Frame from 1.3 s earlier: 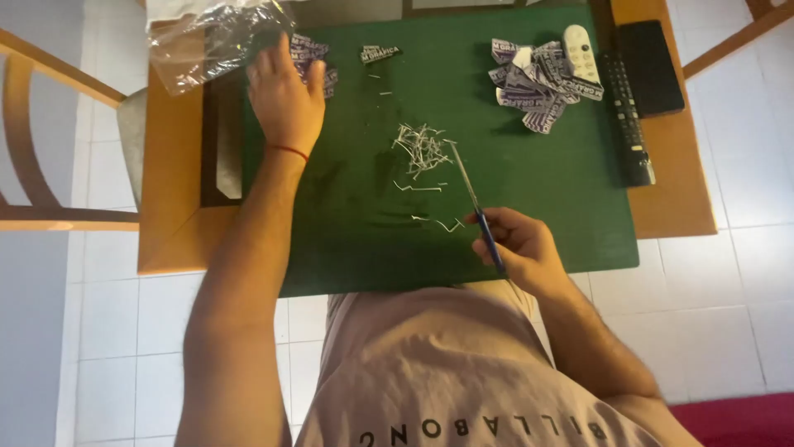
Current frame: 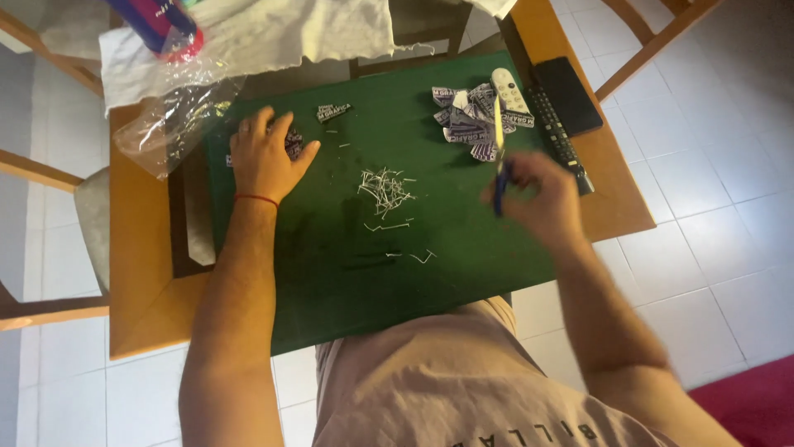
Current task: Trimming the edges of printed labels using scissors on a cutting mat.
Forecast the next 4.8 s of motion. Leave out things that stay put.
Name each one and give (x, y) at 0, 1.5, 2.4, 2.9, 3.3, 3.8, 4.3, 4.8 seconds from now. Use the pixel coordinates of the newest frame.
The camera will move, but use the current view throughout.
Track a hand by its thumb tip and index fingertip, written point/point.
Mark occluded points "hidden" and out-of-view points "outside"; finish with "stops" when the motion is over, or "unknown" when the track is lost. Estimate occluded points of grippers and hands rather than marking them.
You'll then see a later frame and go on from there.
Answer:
blue-handled scissors: (500, 161) (510, 79) (464, 94) (405, 106) (405, 110) (416, 104) (425, 112) (440, 231)
purple printed label: hidden hidden (417, 137) (374, 130) (384, 134) (388, 136) (358, 127) (381, 192)
left hand: (314, 146)/(290, 118) (427, 146)/(412, 136) (402, 128)/(403, 127) (360, 127)/(360, 123) (372, 129)/(370, 128) (379, 136)/(380, 132) (375, 128)/(376, 132) (396, 201)/(395, 201)
right hand: (484, 197)/(505, 172) (496, 105)/(516, 82) (455, 125)/(473, 91) (394, 131)/(399, 115) (395, 141)/(403, 116) (400, 137)/(413, 109) (412, 141)/(415, 115) (439, 275)/(421, 225)

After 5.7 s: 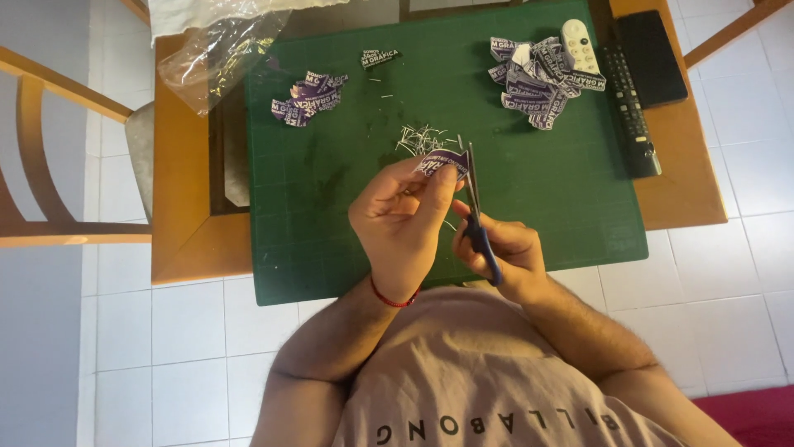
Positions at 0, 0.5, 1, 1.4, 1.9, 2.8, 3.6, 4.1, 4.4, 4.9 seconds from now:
blue-handled scissors: (476, 216) (477, 216) (475, 214) (476, 194) (469, 213) (475, 210) (473, 228) (474, 229) (486, 218) (487, 192)
purple printed label: (442, 164) (443, 164) (441, 163) (423, 153) (430, 142) (425, 146) (448, 146) (449, 150) (417, 134) (416, 142)
left hand: (455, 174)/(444, 163) (455, 177)/(444, 163) (453, 178)/(442, 171) (434, 156)/(430, 149) (437, 157)/(431, 146) (430, 155)/(427, 140) (427, 167)/(411, 138) (427, 167)/(415, 143) (401, 154)/(391, 129) (408, 153)/(414, 143)
right hand: (469, 258)/(457, 209) (467, 258)/(457, 209) (464, 256)/(455, 213) (490, 219)/(451, 203) (463, 257)/(457, 212) (479, 245)/(456, 211) (477, 270)/(470, 227) (479, 267)/(468, 224) (502, 262)/(466, 234) (521, 216)/(450, 208)

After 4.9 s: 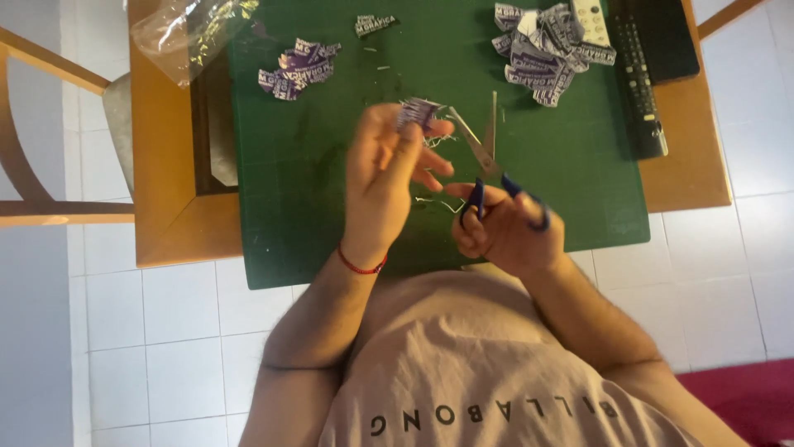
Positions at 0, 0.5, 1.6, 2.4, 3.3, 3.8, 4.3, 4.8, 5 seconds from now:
blue-handled scissors: (491, 171) (473, 206) (477, 207) (479, 209) (483, 209) (487, 201) (488, 198) (488, 191) (492, 190)
purple printed label: (418, 115) (446, 101) (466, 118) (464, 117) (459, 120) (480, 129) (491, 135) (488, 129) (487, 128)
left hand: (409, 127)/(415, 116) (424, 123)/(419, 106) (436, 139)/(429, 115) (438, 140)/(431, 117) (436, 143)/(432, 130) (457, 153)/(452, 133) (466, 156)/(466, 142) (471, 152)/(462, 135) (469, 151)/(462, 134)
right hand: (527, 197)/(451, 188) (472, 253)/(463, 204) (477, 254)/(473, 207) (479, 256)/(473, 207) (483, 254)/(469, 202) (481, 245)/(474, 190) (483, 244)/(472, 189) (493, 242)/(470, 189) (502, 246)/(473, 192)

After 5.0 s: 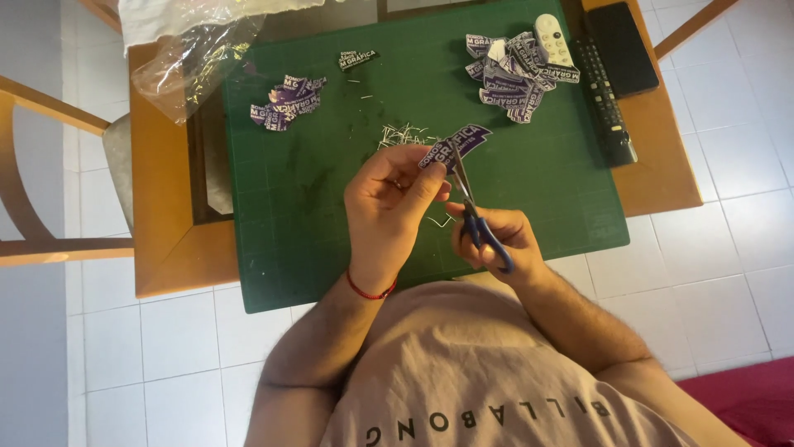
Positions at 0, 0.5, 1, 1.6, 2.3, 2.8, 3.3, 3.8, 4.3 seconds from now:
purple printed label: (455, 148) (459, 152) (458, 155) (464, 159) (453, 160) (447, 161) (446, 158) (445, 160) (458, 170)
left hand: (441, 169)/(434, 154) (445, 173)/(439, 155) (445, 176)/(439, 160) (450, 179)/(441, 163) (446, 178)/(433, 176) (455, 187)/(441, 150) (453, 187)/(439, 151) (452, 189)/(438, 153) (463, 200)/(454, 162)

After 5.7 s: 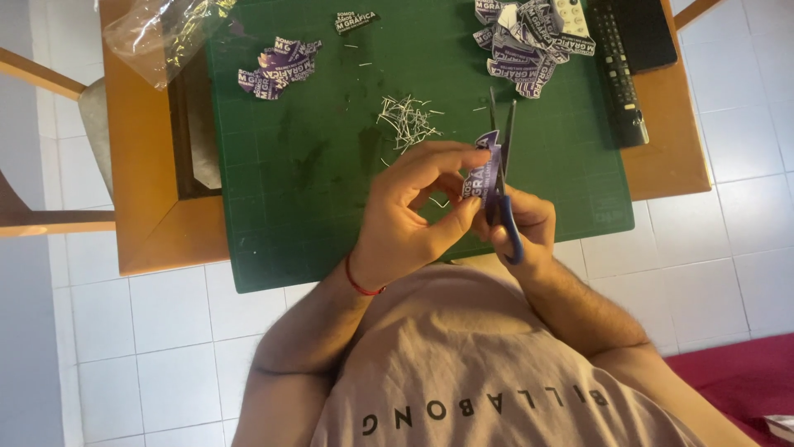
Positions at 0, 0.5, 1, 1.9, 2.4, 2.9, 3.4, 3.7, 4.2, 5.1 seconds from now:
blue-handled scissors: (501, 186) (499, 186) (498, 187) (494, 189) (491, 190) (493, 194) stops
purple printed label: (481, 168) (475, 168) (463, 161) (455, 157) (454, 154) (458, 162) (454, 164) (453, 169) (466, 184) (474, 187)
left hand: (479, 199)/(482, 161) (461, 195)/(474, 159) (435, 176)/(443, 143) (425, 161)/(425, 131) (440, 159)/(425, 128) (445, 168)/(433, 136) (440, 169)/(444, 150) (454, 167)/(458, 159) (469, 165)/(464, 158) (475, 166)/(471, 163)
right hand: (489, 234)/(473, 213) (493, 234)/(481, 182) (492, 241)/(474, 186) (490, 243)/(472, 196) (489, 240)/(467, 190) (493, 243)/(464, 189) (492, 244)/(466, 192) (487, 244)/(463, 193) (487, 240)/(464, 200) (478, 235)/(462, 194)

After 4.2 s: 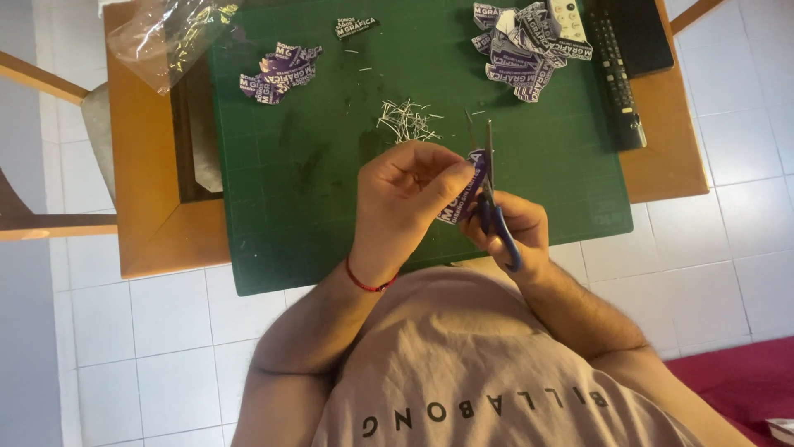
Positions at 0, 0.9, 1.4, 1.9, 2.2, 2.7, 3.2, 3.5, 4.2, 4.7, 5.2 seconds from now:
blue-handled scissors: (488, 195) (488, 200) (485, 195) (481, 190) (478, 188) (477, 190) (476, 194) (476, 193) (475, 192) (461, 177) (461, 155)
purple printed label: (465, 187) (473, 190) (469, 188) (464, 186) (460, 181) (444, 185) (440, 190) (439, 189) (438, 190) (424, 178) (379, 148)
left hand: (468, 168)/(464, 161) (474, 170)/(470, 167) (469, 170)/(465, 166) (462, 166)/(460, 162) (463, 169)/(461, 165) (448, 167)/(449, 173) (447, 173)/(448, 181) (446, 175)/(447, 183) (447, 174)/(448, 181) (428, 163)/(430, 167) (392, 148)/(385, 137)
right hand: (486, 243)/(464, 203) (477, 238)/(461, 197) (471, 235)/(460, 197) (468, 231)/(463, 195) (465, 232)/(460, 196) (472, 232)/(458, 193) (474, 236)/(457, 195) (475, 236)/(456, 196) (473, 236)/(456, 194) (467, 217)/(449, 194) (504, 165)/(438, 185)

